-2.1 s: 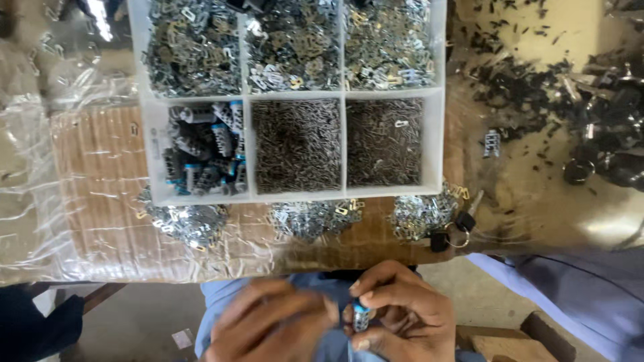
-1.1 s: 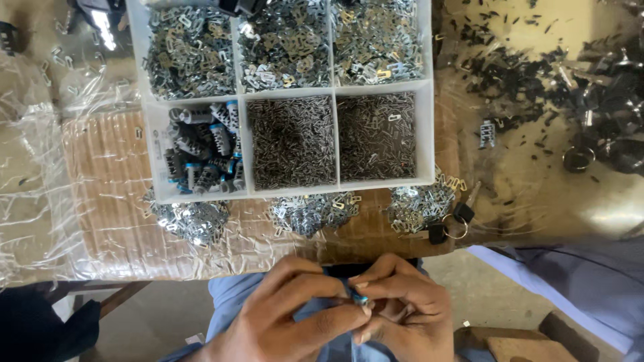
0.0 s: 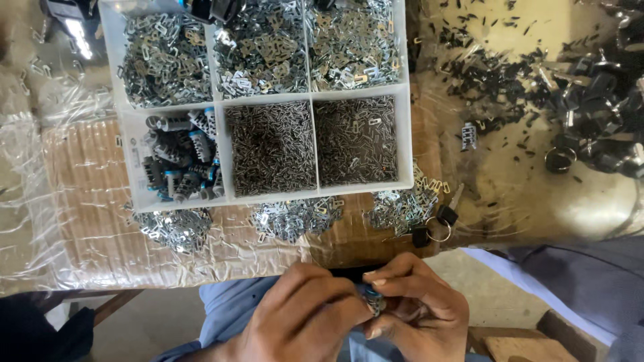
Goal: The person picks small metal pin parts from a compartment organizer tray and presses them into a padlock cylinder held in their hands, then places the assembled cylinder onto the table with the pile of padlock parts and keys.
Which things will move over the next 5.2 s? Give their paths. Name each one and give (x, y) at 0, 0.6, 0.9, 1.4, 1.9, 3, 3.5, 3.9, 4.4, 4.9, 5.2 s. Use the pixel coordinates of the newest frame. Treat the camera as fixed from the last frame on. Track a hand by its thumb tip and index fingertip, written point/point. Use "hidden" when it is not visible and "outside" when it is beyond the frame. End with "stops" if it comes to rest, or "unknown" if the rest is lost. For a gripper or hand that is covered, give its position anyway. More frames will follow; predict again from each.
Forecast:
grey lock cylinder with blue cap: (373, 301) (403, 313) (397, 314) (397, 314) (370, 304) (336, 317) (347, 293) (399, 280) (459, 264) (353, 282) (355, 292)
black-headed keys on a ring: hidden hidden hidden hidden hidden hidden hidden hidden (344, 271) (247, 314) (267, 323)
left hand: (353, 320)/(354, 307) (364, 271)/(368, 227) (345, 277)/(351, 248) (340, 281)/(358, 250) (343, 333)/(344, 321) (259, 295)/(250, 278) (328, 318)/(320, 308) (356, 331)/(357, 293) (350, 295)/(333, 271) (297, 305)/(276, 295) (313, 302)/(291, 303)
right hand: (368, 323)/(379, 286) (396, 334)/(412, 299) (387, 333)/(406, 300) (386, 331)/(407, 300) (367, 319)/(375, 292) (338, 332)/(335, 297) (348, 315)/(354, 280) (396, 315)/(394, 296) (480, 267)/(464, 245) (362, 292)/(345, 282) (351, 299)/(355, 295)

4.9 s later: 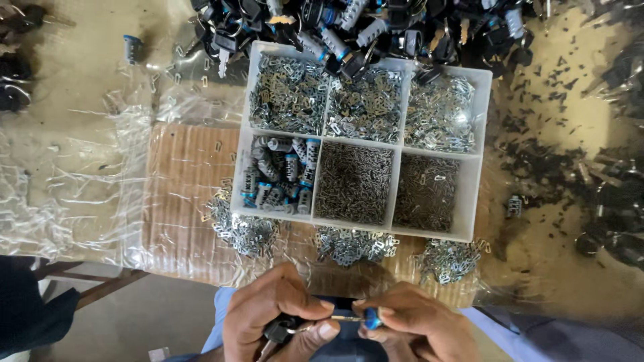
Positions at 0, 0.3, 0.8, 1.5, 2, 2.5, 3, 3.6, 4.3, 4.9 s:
black-headed keys on a ring: (287, 328) (298, 341) hidden hidden hidden hidden hidden hidden hidden hidden
grey lock cylinder with blue cap: hidden hidden hidden (390, 185) (400, 184) (398, 191) (393, 200) (386, 194) (407, 180) (407, 182)
left hand: (333, 329)/(316, 316) (343, 330)/(322, 326) (301, 172)/(263, 133) (357, 213)/(365, 191) (362, 201)/(357, 189) (366, 201)/(363, 185) (375, 200)/(364, 185) (377, 202)/(360, 191) (371, 195)/(370, 183) (373, 192)/(364, 186)
right hand: (379, 331)/(363, 318) (361, 336)/(365, 334) (420, 262)/(438, 231) (394, 194)/(387, 171) (417, 186)/(412, 155) (396, 206)/(414, 171) (394, 213)/(406, 185) (393, 206)/(400, 184) (404, 197)/(421, 162) (409, 200)/(426, 166)

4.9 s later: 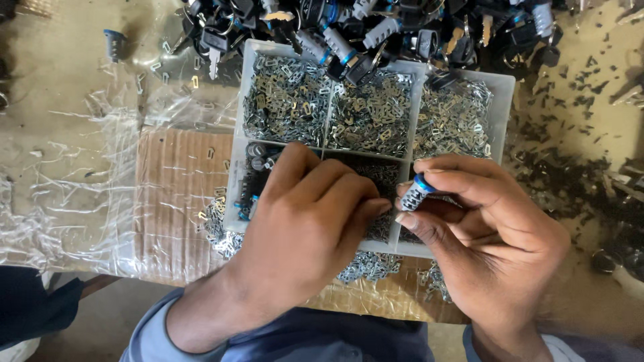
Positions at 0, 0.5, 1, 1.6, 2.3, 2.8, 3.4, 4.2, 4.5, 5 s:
grey lock cylinder with blue cap: (416, 193) (404, 210) (413, 198) (402, 205) (401, 202) (404, 216) (391, 221) (416, 195) (412, 203) (393, 224)
left hand: (378, 203)/(368, 196) (385, 218)/(370, 200) (373, 209)/(379, 197) (383, 221)/(377, 208) (374, 217)/(365, 199) (381, 226)/(369, 213) (372, 235)/(364, 218) (383, 220)/(366, 211) (373, 218)/(371, 207) (361, 246)/(356, 228)
right hand: (416, 212)/(437, 176) (407, 221)/(422, 193) (410, 219)/(436, 184) (406, 217)/(416, 193) (408, 214)/(417, 184) (395, 231)/(412, 203) (390, 232)/(401, 215) (417, 209)/(436, 175) (414, 216)/(433, 185) (390, 230)/(402, 218)

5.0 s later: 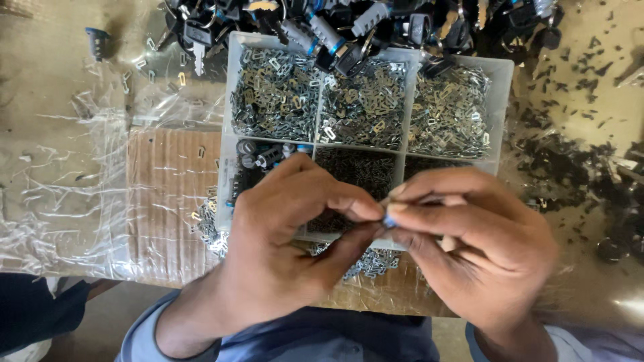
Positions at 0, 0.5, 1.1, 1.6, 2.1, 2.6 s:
grey lock cylinder with blue cap: (388, 218) outside (423, 340) (517, 352) (500, 271) (484, 329)
left hand: (358, 241)/(351, 223) (420, 306)/(414, 261) (638, 121)/outside (418, 358)/(419, 355) (372, 328)/(394, 318) (277, 297)/(288, 282)
right hand: (387, 224)/(397, 212) outside/(530, 344) (417, 358)/(436, 335) outside/(540, 341) (481, 290)/(522, 273) (489, 331)/(490, 288)

